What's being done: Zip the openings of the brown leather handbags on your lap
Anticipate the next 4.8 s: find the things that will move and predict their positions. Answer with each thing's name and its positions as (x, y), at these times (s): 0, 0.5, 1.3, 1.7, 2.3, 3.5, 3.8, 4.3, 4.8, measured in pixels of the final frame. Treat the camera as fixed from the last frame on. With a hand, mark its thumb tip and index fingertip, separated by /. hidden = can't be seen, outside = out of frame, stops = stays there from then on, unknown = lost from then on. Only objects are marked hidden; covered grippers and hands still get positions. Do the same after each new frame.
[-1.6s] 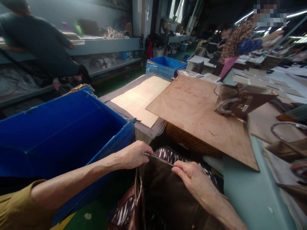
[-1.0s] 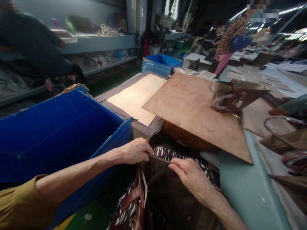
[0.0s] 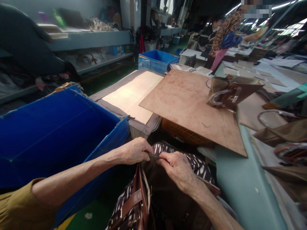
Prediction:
brown leather handbag: (158, 195) (161, 191) (165, 193) (167, 193) (170, 194) (167, 195) (167, 194) (166, 198) (166, 199)
left hand: (148, 159)/(150, 162) (154, 158)/(154, 151) (161, 159)/(171, 157) (168, 162)/(166, 162) (169, 162)/(165, 163) (162, 164)/(162, 166) (153, 159)/(148, 167) (153, 167)/(149, 174) (152, 166)/(144, 172)
right hand: (159, 159)/(159, 166) (159, 153)/(157, 160) (177, 161)/(176, 166) (177, 160)/(179, 167) (174, 157)/(170, 160) (165, 159)/(166, 166) (165, 159)/(169, 166) (162, 159)/(173, 171) (160, 158)/(168, 169)

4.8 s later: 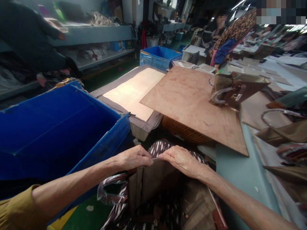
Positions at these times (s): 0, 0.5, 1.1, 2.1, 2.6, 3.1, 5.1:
brown leather handbag: (166, 195) (165, 198) (167, 193) (168, 196) (163, 193) (165, 194) (132, 81)
brown leather handbag: (235, 91) (235, 91) (235, 91) (235, 91) (235, 91) (235, 91) (244, 78)
left hand: (152, 163)/(144, 168) (154, 166)/(141, 169) (144, 154)/(144, 164) (142, 172)/(141, 177) (146, 171)/(146, 176) (154, 169)/(151, 176) unknown
right hand: (160, 155)/(168, 166) (159, 163)/(168, 170) (155, 165)/(161, 172) (166, 165)/(174, 170) (190, 166)/(189, 169) unknown

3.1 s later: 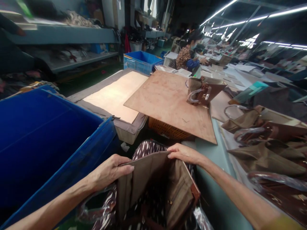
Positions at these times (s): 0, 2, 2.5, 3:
brown leather handbag: (153, 192) (115, 84) stops
brown leather handbag: (204, 92) (207, 81) (197, 93) (163, 151)

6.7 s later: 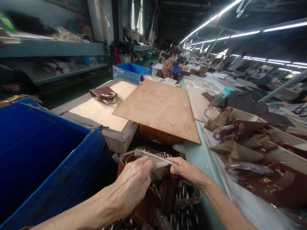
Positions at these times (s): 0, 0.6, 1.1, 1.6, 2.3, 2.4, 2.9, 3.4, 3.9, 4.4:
brown leather handbag: (151, 185) (153, 187) (151, 189) (150, 190) stops
left hand: (146, 175)/(152, 180) (150, 181)/(162, 180) (152, 185)/(161, 190) (156, 181)/(154, 194) (150, 169)/(150, 178) (149, 168)/(148, 175) (145, 163)/(147, 171) (146, 162)/(146, 169) (147, 164)/(146, 171) (147, 165)/(148, 171)
right hand: (169, 169)/(158, 166) (170, 177)/(159, 168) (168, 187)/(158, 170) (164, 176)/(158, 176) (164, 171)/(156, 169) (165, 170)/(157, 168) (167, 170)/(159, 170) (166, 168)/(162, 173) stops

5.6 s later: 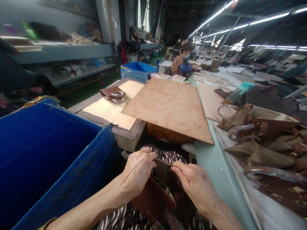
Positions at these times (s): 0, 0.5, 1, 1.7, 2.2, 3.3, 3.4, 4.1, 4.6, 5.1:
brown leather handbag: (161, 195) (161, 195) (161, 194) (167, 180) (150, 199) (162, 194) stops
left hand: (152, 162)/(153, 168) (153, 159)/(155, 164) (154, 162)/(156, 167) (148, 173)/(138, 176) (127, 187)/(137, 185) (148, 160)/(154, 163) (150, 163)/(152, 166) (148, 156)/(146, 160) (150, 156)/(147, 162) (151, 155)/(148, 161)
right hand: (174, 167)/(172, 171) (174, 169)/(173, 174) (166, 164)/(162, 170) (172, 146)/(175, 150) (168, 169)/(167, 172) (171, 163)/(170, 166) (171, 162)/(170, 166) (169, 161)/(171, 168) stops

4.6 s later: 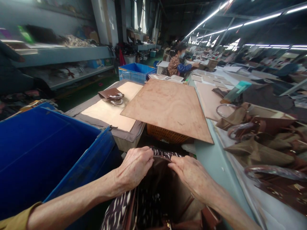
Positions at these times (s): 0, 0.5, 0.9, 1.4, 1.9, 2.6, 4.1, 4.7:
brown leather handbag: (167, 197) (167, 196) (168, 196) (164, 197) (159, 194) (155, 194) (140, 176) (142, 180)
left hand: (151, 158)/(148, 164) (151, 158)/(148, 164) (152, 159)/(157, 162) (154, 162)/(158, 164) (148, 162)/(148, 164) (150, 163)/(150, 167) (121, 165)/(126, 156) (120, 157)/(128, 151)
right hand: (171, 164)/(174, 171) (171, 165)/(174, 171) (172, 167)/(173, 172) (164, 160)/(155, 158) (162, 159)/(156, 161) (156, 160)/(152, 166) (148, 144)/(149, 147) (152, 162)/(155, 167)

